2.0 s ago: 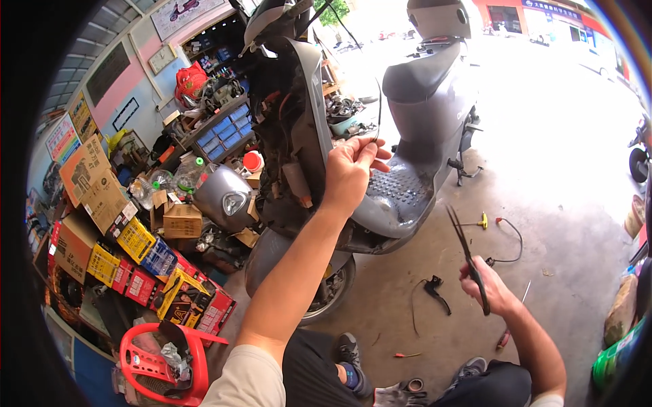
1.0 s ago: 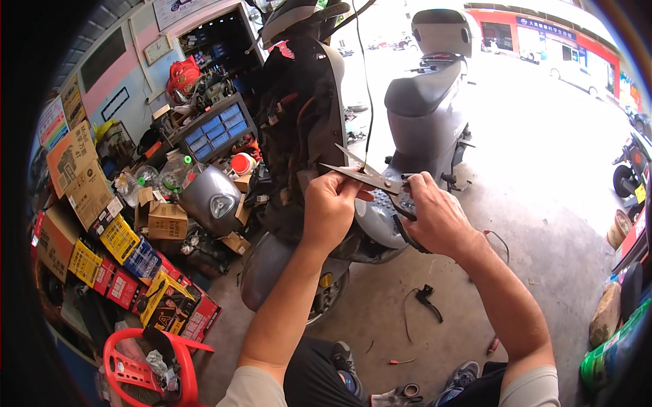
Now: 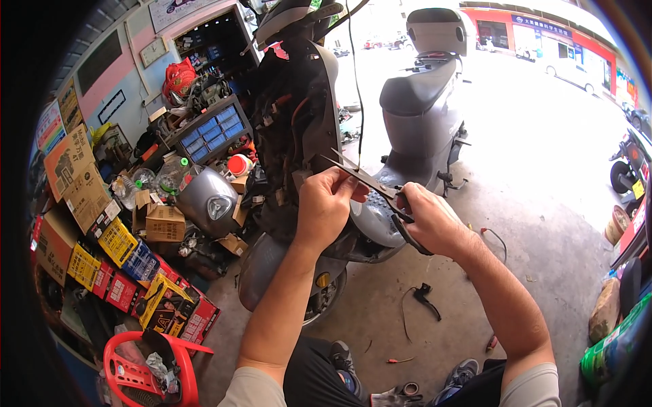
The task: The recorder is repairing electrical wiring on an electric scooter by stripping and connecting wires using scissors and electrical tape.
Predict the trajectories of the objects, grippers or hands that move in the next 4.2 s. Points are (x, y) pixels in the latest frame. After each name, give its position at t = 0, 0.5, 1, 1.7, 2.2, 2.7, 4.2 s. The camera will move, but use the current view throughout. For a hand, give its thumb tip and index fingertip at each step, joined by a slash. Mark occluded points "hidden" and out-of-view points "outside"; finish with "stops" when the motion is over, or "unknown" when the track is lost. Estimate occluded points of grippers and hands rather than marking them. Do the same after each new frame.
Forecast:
black-handled scissors: (385, 192) (385, 193) (386, 193) (389, 190) (390, 189) (390, 190) (503, 144)
left hand: (356, 176)/(365, 179) (356, 176)/(364, 182) (359, 175)/(365, 182) (361, 175)/(367, 182) (361, 173)/(363, 179) (361, 175)/(362, 180) (378, 114)/(386, 113)
right hand: (400, 220)/(408, 205) (403, 219)/(413, 205) (402, 216)/(414, 208) (412, 214)/(421, 203) (418, 211)/(422, 202) (415, 212)/(420, 203) (482, 152)/(482, 151)

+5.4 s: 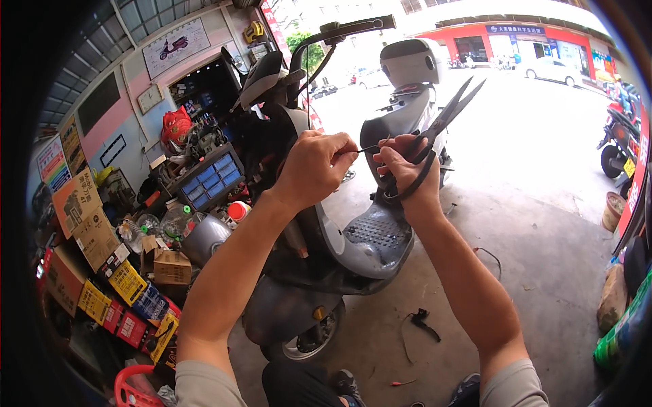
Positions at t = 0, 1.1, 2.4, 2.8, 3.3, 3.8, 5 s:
black-handled scissors: (429, 137) (421, 155) (421, 158) (381, 186) (376, 185) stops
long thin black cable: (309, 117) (326, 123) (327, 119) (323, 111) (324, 112) (323, 112) (326, 107)
left hand: (353, 157)/(351, 154) (369, 166)/(367, 167) (371, 166)/(367, 163) (360, 148)/(358, 150) (362, 155)/(362, 153) (360, 156)/(360, 156) (360, 150)/(361, 154)
right hand: (387, 150)/(395, 142) (383, 162)/(395, 156) (382, 166)/(393, 160) (374, 202)/(382, 193) (372, 203)/(386, 195) (375, 207)/(386, 195) (376, 202)/(386, 189)

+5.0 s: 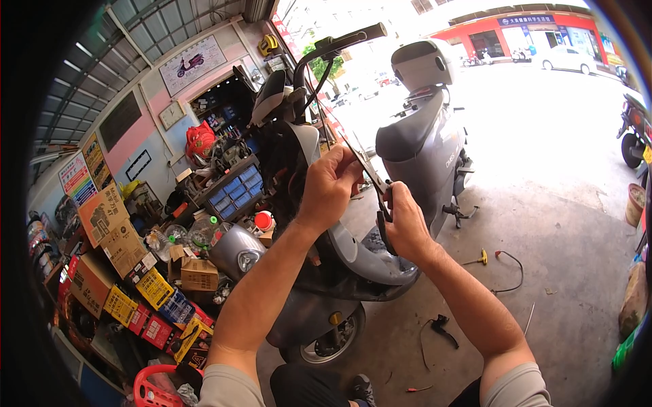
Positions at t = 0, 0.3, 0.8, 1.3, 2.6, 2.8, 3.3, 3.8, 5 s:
black-handled scissors: (379, 190) (379, 193) (378, 193) (377, 191) (394, 182) (387, 192) stops
right hand: (381, 212)/(391, 198) (375, 220)/(380, 208) (375, 225)/(373, 217) (379, 215)/(388, 197) (386, 218)/(383, 210) (380, 221)/(379, 207) (389, 212)/(398, 197) stops

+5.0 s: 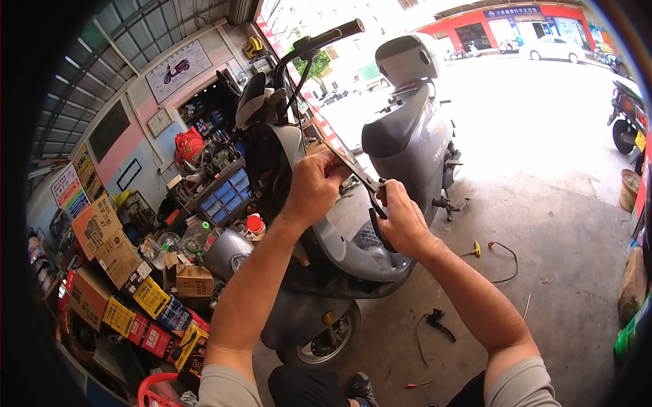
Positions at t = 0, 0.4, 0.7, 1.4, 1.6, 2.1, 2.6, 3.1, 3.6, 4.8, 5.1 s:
black-handled scissors: (370, 187) (371, 194) (369, 194) (382, 179) (392, 188) (481, 296) (473, 347) stops
long thin black cable: (302, 122) (302, 122) (302, 122) (297, 121) (296, 128) hidden hidden hidden (338, 136) stops
short wire with red connector: (417, 385) (417, 385) (417, 385) (417, 385) (417, 385) (417, 385) (417, 385) (419, 380) (370, 294) (317, 245) (329, 237)
left hand: (343, 168)/(350, 160) (346, 165)/(349, 165) (346, 166)/(347, 166) (347, 177)/(348, 177) (345, 175)/(345, 175) (323, 185)/(324, 174) (361, 312)/(365, 307) (370, 322)/(372, 316) (380, 297)/(384, 284) (317, 237)/(316, 239) (328, 218)/(331, 219)
right hand: (377, 211)/(385, 193) (367, 220)/(371, 208) (369, 224)/(366, 217) (382, 212)/(377, 207) (395, 215)/(395, 205) (495, 299)/(499, 298) (482, 361)/(482, 353) (438, 379)/(438, 377) (388, 294)/(387, 293) (343, 185)/(344, 189) (360, 196)/(361, 197)

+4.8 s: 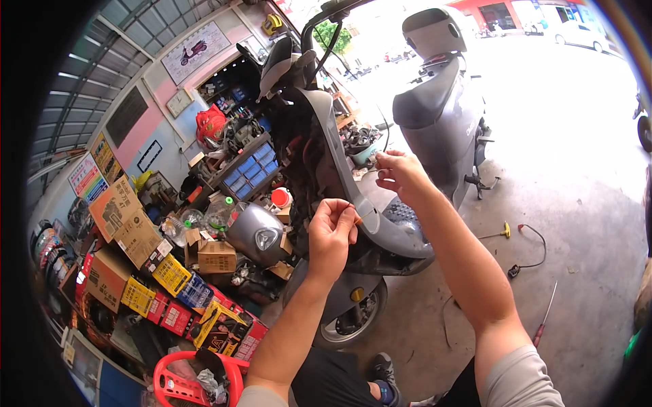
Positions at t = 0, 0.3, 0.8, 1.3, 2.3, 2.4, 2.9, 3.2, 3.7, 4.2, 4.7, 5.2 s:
short wire with red connector: (352, 216) (366, 207) (382, 192) (385, 188) (387, 178) (387, 178) hidden hidden hidden hidden hidden (377, 188)
left hand: (352, 207)/(351, 209) (365, 186)/(368, 187) (382, 162)/(387, 164) (393, 164)/(391, 165) (391, 171)/(388, 168) (392, 171)/(388, 169) (392, 171)/(391, 170) (392, 171)/(390, 170) (394, 167)/(393, 166) (392, 168)/(391, 169) (395, 168)/(394, 169) (391, 163)/(394, 167)
right hand: (379, 153)/(380, 157) (398, 164)/(398, 166) (409, 167)/(410, 168) (400, 172)/(399, 174) (397, 172)/(394, 174) (397, 172)/(394, 174) (398, 169)/(395, 173) (401, 168)/(397, 174) (399, 168)/(395, 173) (398, 170)/(398, 178) (401, 171)/(399, 178) (410, 170)/(413, 161)

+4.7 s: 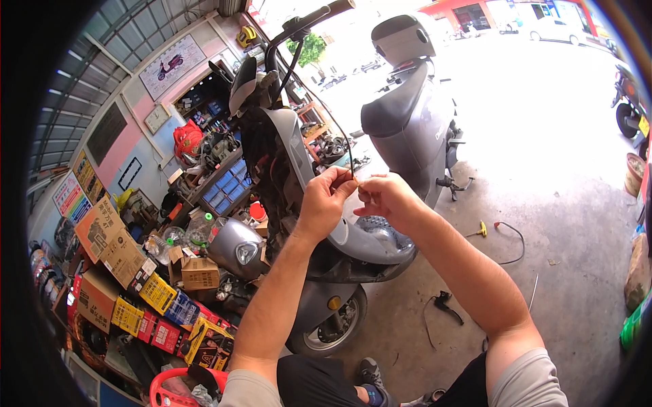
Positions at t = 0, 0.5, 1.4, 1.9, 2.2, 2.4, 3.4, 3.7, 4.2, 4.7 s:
long thin black cable: (331, 113) (326, 109) (327, 111) (323, 111) (324, 111) (323, 112) (324, 114) (321, 113) (321, 113) (316, 115)
left hand: (356, 181)/(355, 182) (351, 177)/(354, 180) (358, 178)/(359, 180) (349, 178)/(351, 182) (352, 180)/(354, 184) (352, 180)/(353, 181) (353, 181)/(355, 185) (348, 181)/(349, 185) (349, 182)/(350, 185) (341, 182)/(343, 186)
right hand: (362, 183)/(361, 190) (368, 182)/(371, 174) (364, 184)/(360, 188) (363, 189)/(362, 180) (360, 188)/(363, 186) (360, 184)/(361, 193) (363, 186)/(360, 189) (362, 187)/(363, 179) (361, 191)/(363, 190) (362, 188)/(362, 179)

